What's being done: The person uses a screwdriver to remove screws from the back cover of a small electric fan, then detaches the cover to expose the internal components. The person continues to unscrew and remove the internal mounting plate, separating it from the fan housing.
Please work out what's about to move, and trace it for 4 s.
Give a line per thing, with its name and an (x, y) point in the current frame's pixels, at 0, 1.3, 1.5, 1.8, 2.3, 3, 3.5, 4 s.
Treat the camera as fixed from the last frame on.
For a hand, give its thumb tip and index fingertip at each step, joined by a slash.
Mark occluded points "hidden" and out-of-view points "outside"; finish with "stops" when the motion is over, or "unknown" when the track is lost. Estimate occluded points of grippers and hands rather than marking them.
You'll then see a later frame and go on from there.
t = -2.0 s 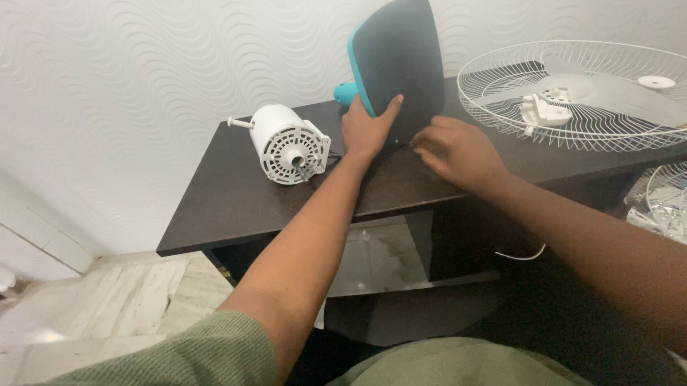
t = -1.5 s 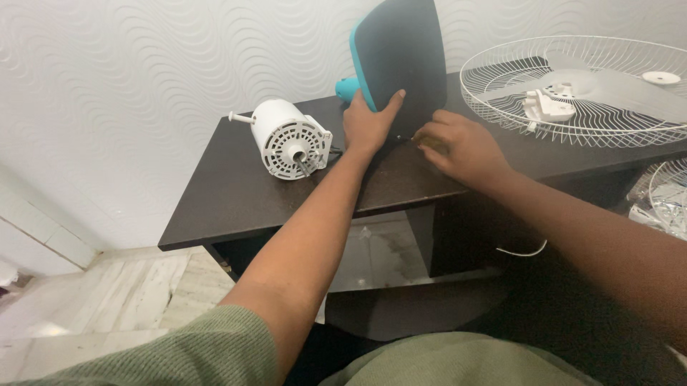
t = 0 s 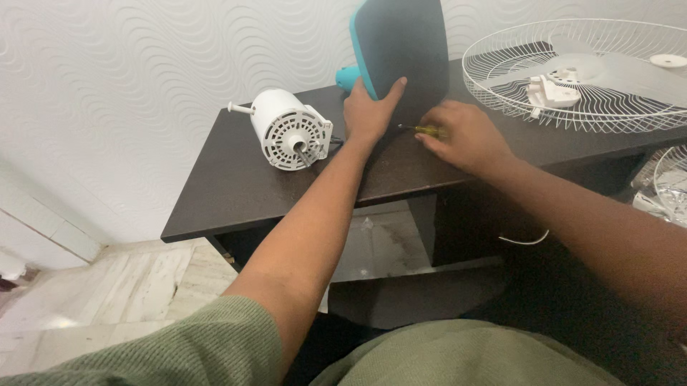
yellow-handled screwdriver: (425, 130) (426, 131) (430, 127) (431, 124) (417, 110) (511, 44) (534, 40) hidden
right hand: (420, 138)/(426, 125) (428, 139)/(426, 125) (432, 137)/(430, 124) (423, 136)/(428, 127) (399, 131)/(408, 126) (481, 65)/(477, 63) (507, 72)/(507, 64) (502, 90)/(496, 82)

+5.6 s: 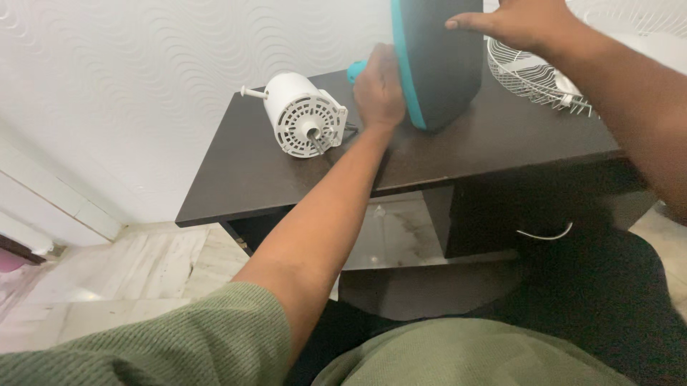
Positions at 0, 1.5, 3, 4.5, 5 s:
teal plastic fan base housing: (404, 59) (386, 42) (413, 38) (436, 33) (425, 32)
black plastic cover plate: (442, 56) (485, 125) (447, 107) stops
yellow-handled screwdriver: hidden (526, 151) (469, 103) (470, 104) hidden
left hand: (388, 51)/(395, 55) (358, 59)/(351, 57) (394, 94)/(377, 68) (414, 88)/(398, 75) (378, 74)/(364, 69)
right hand: (451, 29)/(470, 5) (531, 150)/(517, 134) (454, 110)/(468, 100) (457, 118)/(460, 99) (466, 97)/(486, 61)

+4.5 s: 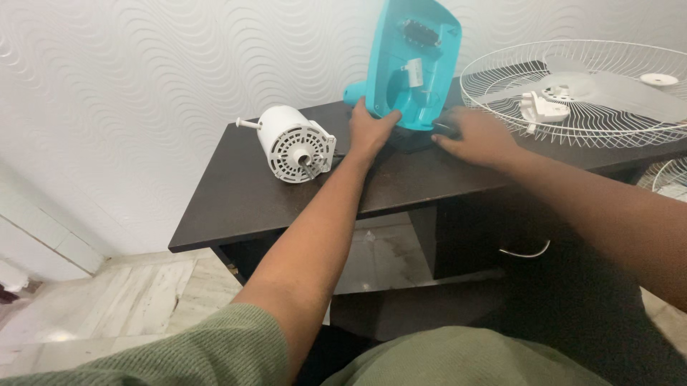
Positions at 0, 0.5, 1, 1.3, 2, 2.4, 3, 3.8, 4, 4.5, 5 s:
teal plastic fan base housing: (413, 64) (403, 63) (395, 66) (410, 88) (419, 59) (390, 59) (389, 72) (400, 76) (401, 76) (400, 75) (393, 79)
yellow-handled screwdriver: (448, 128) hidden hidden hidden hidden hidden (431, 115) (430, 118) (430, 118) (429, 120) (416, 112)
left hand: (396, 113)/(380, 101) (361, 100)/(348, 96) (345, 96)/(333, 87) (343, 85)/(337, 85) (364, 78)/(340, 74) (380, 97)/(361, 81) (379, 104)/(355, 82) (384, 109)/(361, 87) stops
right hand: (436, 140)/(438, 123) (443, 121)/(459, 89) (453, 102)/(484, 54) (451, 107)/(473, 65) (455, 82)/(470, 74) (424, 105)/(428, 93) (438, 122)/(430, 112) (430, 123)/(425, 115) (430, 123)/(424, 116) (429, 126)/(421, 117) (411, 106)/(431, 116)

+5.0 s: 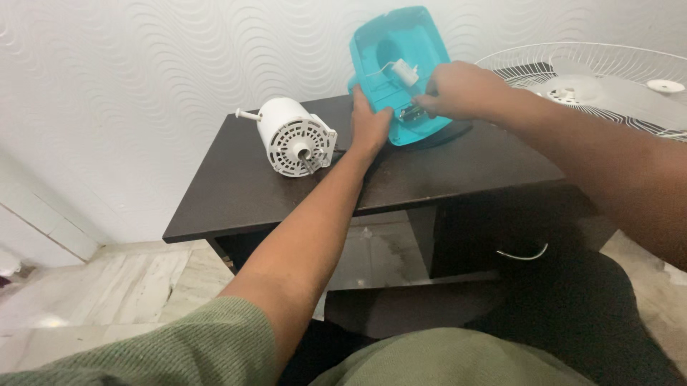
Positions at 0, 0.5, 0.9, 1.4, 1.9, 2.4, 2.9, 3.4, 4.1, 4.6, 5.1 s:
right hand: (418, 102)/(438, 113) (418, 115)/(425, 105) (416, 125)/(412, 111) (413, 110)/(410, 94) (415, 110)/(418, 99) (415, 108)/(416, 99) (416, 106)/(415, 96) (418, 107)/(413, 101) (419, 103)/(437, 102) (420, 106)/(427, 99) (421, 108)/(420, 100)

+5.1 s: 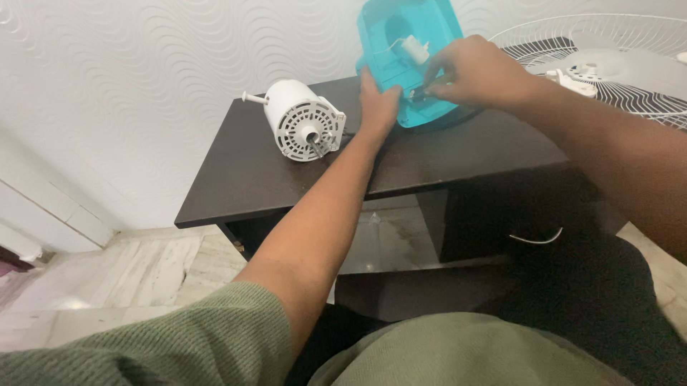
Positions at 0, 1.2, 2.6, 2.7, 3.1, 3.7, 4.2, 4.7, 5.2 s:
yellow-handled screwdriver: (440, 81) (439, 88) (432, 94) (431, 94) (430, 99) (486, 80) (477, 91) (472, 87) (462, 89)
left hand: (396, 86)/(379, 62) (396, 86)/(378, 62) (394, 63)/(394, 61) (394, 63)/(393, 60) (397, 63)/(395, 66) (363, 71)/(347, 56) (365, 69)/(345, 28) (434, 91)/(437, 70) (416, 98)/(426, 87)
right hand: (430, 91)/(429, 83) (440, 98)/(428, 91) (412, 105)/(425, 93) (411, 103)/(423, 93) (414, 101)/(422, 94) (464, 83)/(472, 80) (461, 113)/(466, 108) (482, 82)/(482, 80) (462, 91)/(462, 83)

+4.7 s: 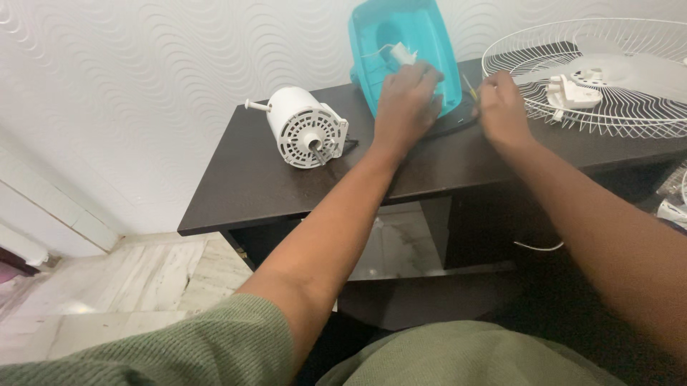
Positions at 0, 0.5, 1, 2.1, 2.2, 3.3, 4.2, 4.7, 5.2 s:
yellow-handled screwdriver: (473, 93) (463, 96) (461, 97) stops
left hand: (435, 98)/(438, 78) (417, 105)/(427, 94) (422, 100)/(428, 91) stops
right hand: (483, 89)/(483, 87) (463, 98)/(463, 90) (461, 97)/(461, 91) (452, 109)/(454, 98) (453, 109)/(453, 97) (449, 107)/(454, 98) stops

